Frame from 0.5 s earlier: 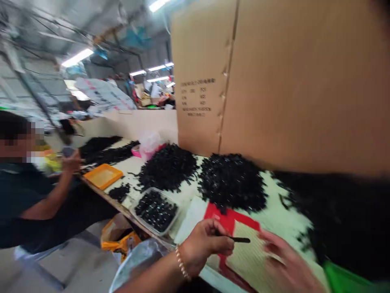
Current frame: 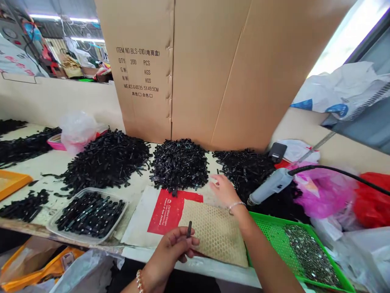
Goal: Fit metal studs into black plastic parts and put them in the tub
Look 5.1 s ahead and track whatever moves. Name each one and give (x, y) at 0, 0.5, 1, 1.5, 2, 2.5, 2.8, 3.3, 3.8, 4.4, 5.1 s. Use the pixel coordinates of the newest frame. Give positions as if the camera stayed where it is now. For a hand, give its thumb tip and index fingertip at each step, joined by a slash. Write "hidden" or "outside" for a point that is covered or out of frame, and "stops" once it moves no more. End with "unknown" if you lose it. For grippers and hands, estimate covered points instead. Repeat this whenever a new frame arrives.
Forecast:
black plastic link assembly: (190, 231) (186, 208) (189, 217) (184, 222) (177, 219) (185, 217) (195, 236) (194, 250) (197, 261) (201, 258) (196, 247)
black plastic strip: hidden (219, 175) (200, 229) (193, 234) (180, 228) (189, 226) (198, 251) (194, 273) (199, 281) (204, 280) (197, 265)
black X-shaped plastic piece: hidden hidden hidden hidden (199, 186) (198, 194) (195, 218) (199, 240) (203, 230) (201, 232) (197, 228)
left hand: (195, 240)/(195, 235) (186, 210)/(190, 208) (191, 221)/(194, 227) (186, 218)/(191, 224) (178, 214)/(175, 229) (185, 212)/(187, 223) (196, 232)/(198, 245) (198, 252)/(193, 274) (202, 258)/(201, 273) (206, 256)/(208, 269) (201, 244)/(201, 255)
right hand: (211, 184)/(209, 179) (223, 178)/(219, 174) (200, 234)/(192, 226) (197, 235)/(189, 224) (199, 186)/(198, 188) (199, 198)/(200, 197) (197, 229)/(198, 225) (203, 241)/(197, 229) (203, 237)/(201, 228) (203, 236)/(201, 232) (201, 234)/(199, 227)

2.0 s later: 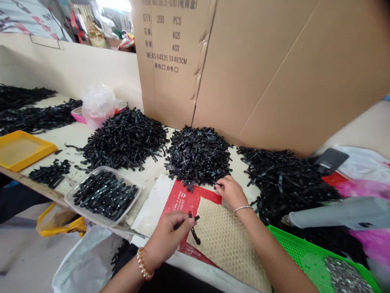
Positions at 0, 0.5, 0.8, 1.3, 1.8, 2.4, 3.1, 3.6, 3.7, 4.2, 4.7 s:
black plastic link assembly: (193, 224) (203, 226) (215, 255) (213, 273) (217, 292) (223, 290) (215, 269) (215, 267) (212, 262) (203, 248) (220, 242)
black plastic strip: (196, 236) (208, 238) (219, 278) outside outside outside outside outside (218, 291) hidden hidden
black X-shaped plastic piece: (218, 186) (219, 198) (215, 231) (219, 260) (225, 249) (225, 254) (218, 245) (216, 238) (215, 236) (204, 239) hidden
left hand: (195, 220)/(189, 235) (205, 222)/(205, 232) (220, 255)/(218, 267) (221, 283)/outside outside outside (225, 273)/(220, 280) (225, 268)/(220, 274) (222, 265)/(217, 270) (207, 244)/(202, 239) (224, 240)/(221, 243)
right hand: (218, 186)/(216, 187) (220, 205)/(221, 201) (219, 248)/(218, 238) (226, 266)/(216, 243) (227, 260)/(222, 244) (229, 264)/(223, 251) (224, 256)/(219, 242) (220, 248)/(216, 236) (219, 247)/(216, 231) (208, 251)/(209, 245) (272, 279)/(305, 273)

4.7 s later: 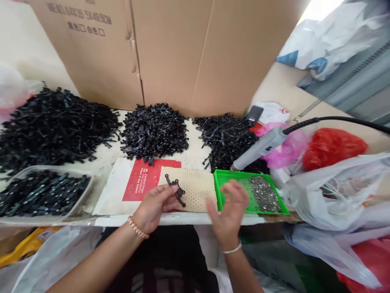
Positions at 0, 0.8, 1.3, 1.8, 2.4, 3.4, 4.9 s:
black plastic link assembly: (176, 190) (207, 182) stops
gray electric screwdriver: (259, 149) (278, 155) (269, 158) (267, 158) (291, 155) (246, 149) (286, 154)
left hand: (179, 187)/(177, 190) (213, 180)/(207, 181) (214, 180)/(208, 181) (214, 180)/(207, 181) (212, 180)/(207, 181) stops
right hand: (209, 196)/(226, 183) (258, 152)/(258, 152) (251, 157)/(250, 157) (249, 157)/(248, 157) (267, 153)/(263, 149) (228, 148)/(226, 147) (265, 149)/(265, 148)

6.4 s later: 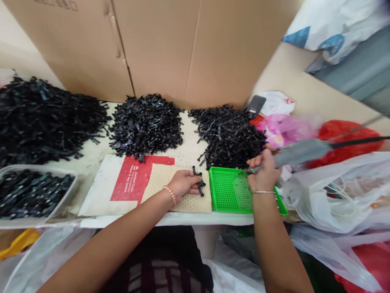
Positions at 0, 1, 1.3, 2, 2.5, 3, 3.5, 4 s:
gray electric screwdriver: (292, 155) (243, 161) (243, 161) (231, 162) (285, 152) (272, 155) (278, 155) (238, 151)
right hand: (265, 150)/(265, 147) (219, 160)/(220, 156) (220, 160)/(219, 157) (207, 166)/(207, 165) (264, 146)/(263, 147) (253, 150)/(252, 150) (257, 151)/(258, 148) (216, 149)/(216, 148)

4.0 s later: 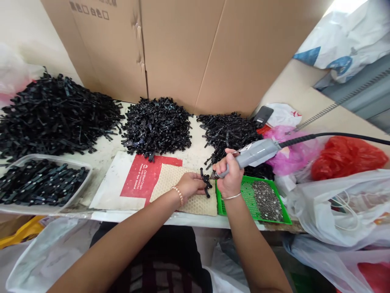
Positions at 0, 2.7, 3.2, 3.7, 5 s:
black plastic link assembly: (206, 182) hidden hidden hidden (71, 162)
left hand: (208, 186)/(208, 182) (14, 169)/(1, 158) (42, 146)/(27, 145) (47, 147)/(33, 145) (75, 174)/(62, 169)

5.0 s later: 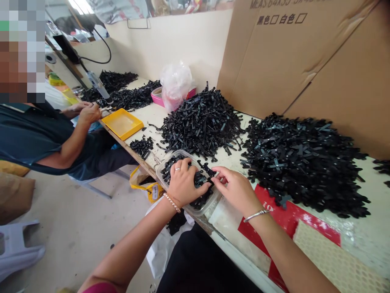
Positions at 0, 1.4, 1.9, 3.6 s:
left hand: (209, 184)/(198, 173) (205, 185)/(198, 173) (208, 188)/(201, 176) (229, 181)/(227, 167)
right hand: (215, 178)/(210, 170) (205, 173)/(202, 170) (204, 167)/(201, 168) unknown

